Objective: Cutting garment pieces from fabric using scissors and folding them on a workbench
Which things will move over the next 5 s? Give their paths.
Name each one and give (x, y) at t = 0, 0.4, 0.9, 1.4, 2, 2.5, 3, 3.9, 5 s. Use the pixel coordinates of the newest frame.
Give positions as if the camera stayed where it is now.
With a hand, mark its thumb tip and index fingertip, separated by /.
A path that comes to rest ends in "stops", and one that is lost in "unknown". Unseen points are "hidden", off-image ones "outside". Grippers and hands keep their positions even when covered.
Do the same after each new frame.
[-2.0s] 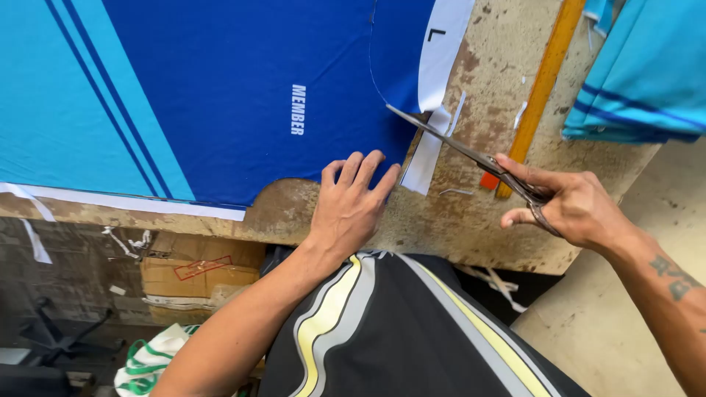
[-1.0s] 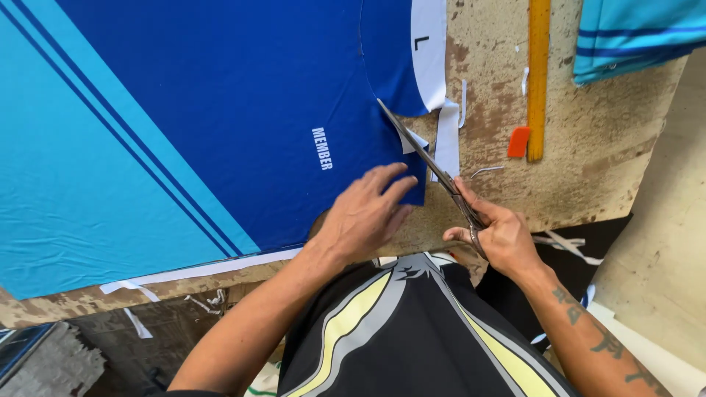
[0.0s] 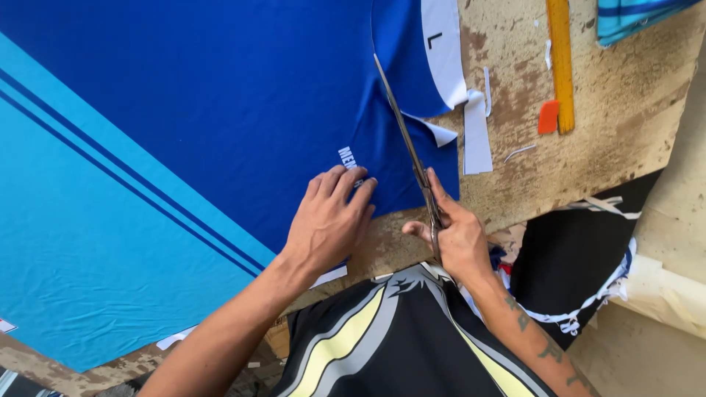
large metal scissors: (417, 168) (401, 158) (383, 142) (504, 207) (541, 222) (592, 163) (550, 98) (522, 79) outside
blue and turquoise MEMBER shirt panel: (176, 171) (176, 171) (176, 171) (176, 171) (216, 243) (292, 249) stops
left hand: (367, 205)/(372, 182) (362, 215)/(369, 186) (345, 211)/(354, 193) (262, 298)/(184, 259) (263, 351)/(199, 307) (492, 200)/(451, 163) (458, 193)/(430, 178) (455, 183)/(426, 162) (444, 181)/(422, 162)
right hand: (404, 229)/(427, 177) (379, 222)/(412, 170) (356, 201)/(392, 157) (494, 271)/(521, 214) (548, 281)/(557, 223) (632, 230)/(617, 159) (642, 120)/(586, 89) (602, 98)/(539, 66) outside

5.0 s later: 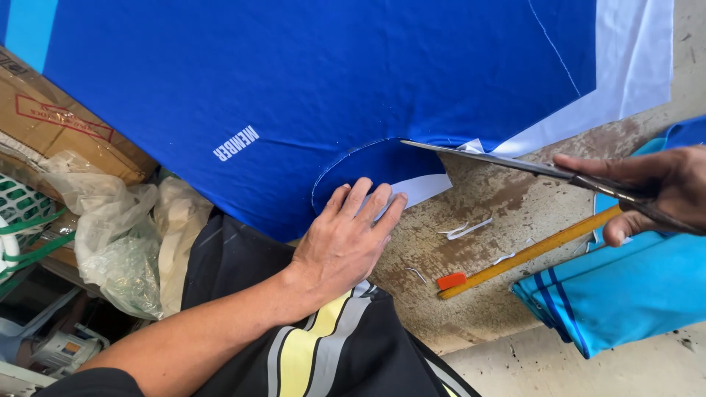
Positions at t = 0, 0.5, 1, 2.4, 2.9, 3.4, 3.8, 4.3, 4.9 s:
large metal scissors: (563, 174) (551, 141) (482, 260) (394, 199) (439, 178) (478, 155) (530, 135) (425, 226) (384, 330)
blue neckline offcut marked L: (384, 174) (384, 174) (405, 245) (424, 265) (424, 265) (424, 265) (424, 265) (424, 265) (309, 380)
short white fabric strip: hidden hidden hidden (577, 175) (577, 175) (577, 175) (577, 175) (577, 175) outside
left hand: (383, 224)/(400, 194) (386, 224)/(404, 192) (384, 279)/(398, 261) (451, 130)/(474, 125) (443, 129)/(488, 110) (437, 122)/(495, 101) (435, 123)/(492, 99) (430, 131)/(479, 110) (309, 357)/(357, 351)
right hand: (606, 241)/(565, 159) (617, 201)/(562, 124) (499, 339)/(503, 260) (337, 225)/(386, 215) (376, 206)/(421, 193) (412, 175)/(444, 167) (484, 158)/(467, 143) (376, 244)/(422, 232) (328, 346)/(380, 342)

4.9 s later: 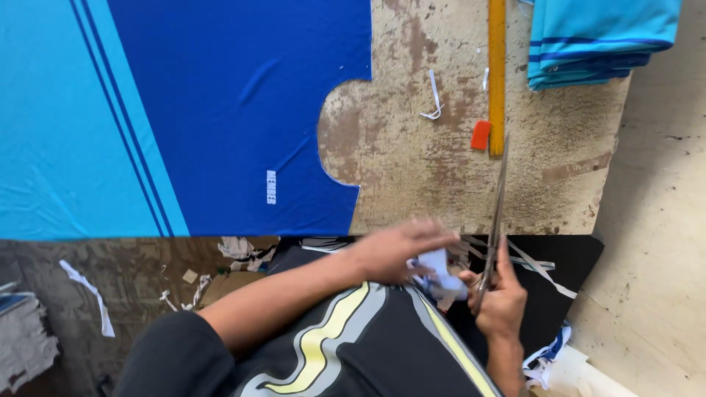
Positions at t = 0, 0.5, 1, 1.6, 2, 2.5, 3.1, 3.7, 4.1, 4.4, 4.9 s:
large metal scissors: (495, 226) (505, 203) (506, 156) (459, 148) (458, 148) (429, 145) (397, 148) (372, 161) (346, 171) (331, 172) (309, 171)
blue and turquoise MEMBER shirt panel: (154, 110) (169, 127) (227, 178) (176, 137) stops
left hand: (434, 275)/(458, 238) (297, 221)/(260, 153) (299, 219)/(289, 201) (366, 206)/(356, 187) (367, 207)/(357, 186) (367, 208)/(356, 186) (364, 212)/(356, 188) (347, 226)/(347, 193) (281, 157)/(283, 144) (242, 74)/(240, 58) (250, 75)/(245, 42)
right hand: (466, 277)/(505, 239) (507, 248)/(519, 194) (554, 193)/(527, 152) (498, 176)/(474, 140) (495, 181)/(473, 141) (469, 181)/(448, 138) (422, 191)/(410, 142) (385, 209)/(385, 157) (346, 229)/(359, 179) (322, 226)/(342, 181) (285, 217)/(321, 176)

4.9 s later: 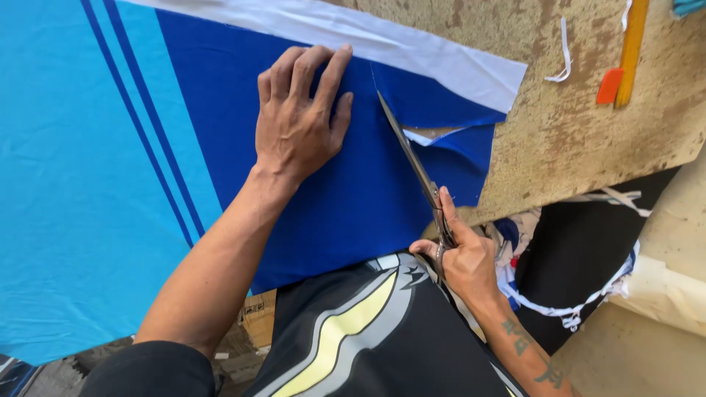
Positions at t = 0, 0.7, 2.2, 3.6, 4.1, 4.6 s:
large metal scissors: (426, 185) (390, 176) (508, 125) (411, 78) (362, 57) (305, 51)
blue and turquoise MEMBER shirt panel: (199, 160) (199, 160) (192, 178) (214, 179) (197, 179) (172, 187)
left hand: (347, 91)/(347, 48) (346, 91)/(344, 48) (258, 106)/(243, 108) (233, 139)/(230, 147) (229, 142)/(227, 148) (242, 153)/(223, 148)
right hand: (413, 246)/(447, 190) (365, 237)/(406, 185) (549, 182)/(522, 124) (448, 133)/(417, 75) (403, 119)/(377, 52) (345, 108)/(317, 48)

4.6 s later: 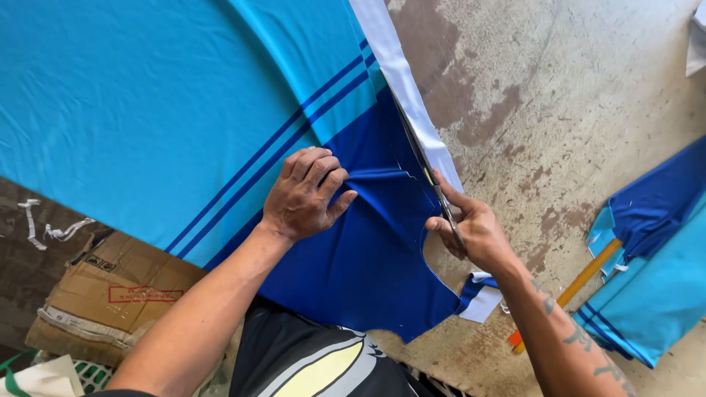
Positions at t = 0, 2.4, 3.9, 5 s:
large metal scissors: (428, 176) outside (465, 310) (487, 321)
blue and turquoise MEMBER shirt panel: (259, 149) (187, 74) (281, 76) (360, 134)
long white fabric strip: (406, 94) outside (479, 238) hidden
left hand: (356, 191)/(343, 174) outside (339, 108)/(426, 23) (132, 119)/(82, 65)
right hand: (422, 224)/(431, 179) outside (433, 335)/(471, 321) (437, 331)/(462, 322)

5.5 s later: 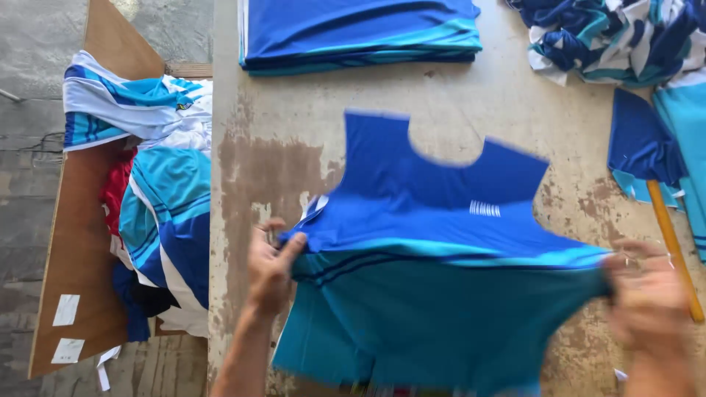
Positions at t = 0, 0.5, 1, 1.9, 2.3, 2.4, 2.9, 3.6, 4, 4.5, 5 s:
blue and turquoise MEMBER shirt panel: (425, 259) (411, 12) outside outside outside outside outside outside outside outside hidden
blue sleeve piece with turquoise band: hidden hidden hidden hidden hidden outside (573, 76) (499, 228) (486, 312) (477, 194) (431, 211)
left hand: (298, 231)/(282, 219) outside outside (424, 212)/(390, 183) (431, 208)/(397, 181) (432, 209)/(402, 182) (430, 209)/(402, 185) (467, 276)/(472, 256) (407, 266)/(408, 260) (318, 186)/(334, 181) (334, 267)/(321, 242)

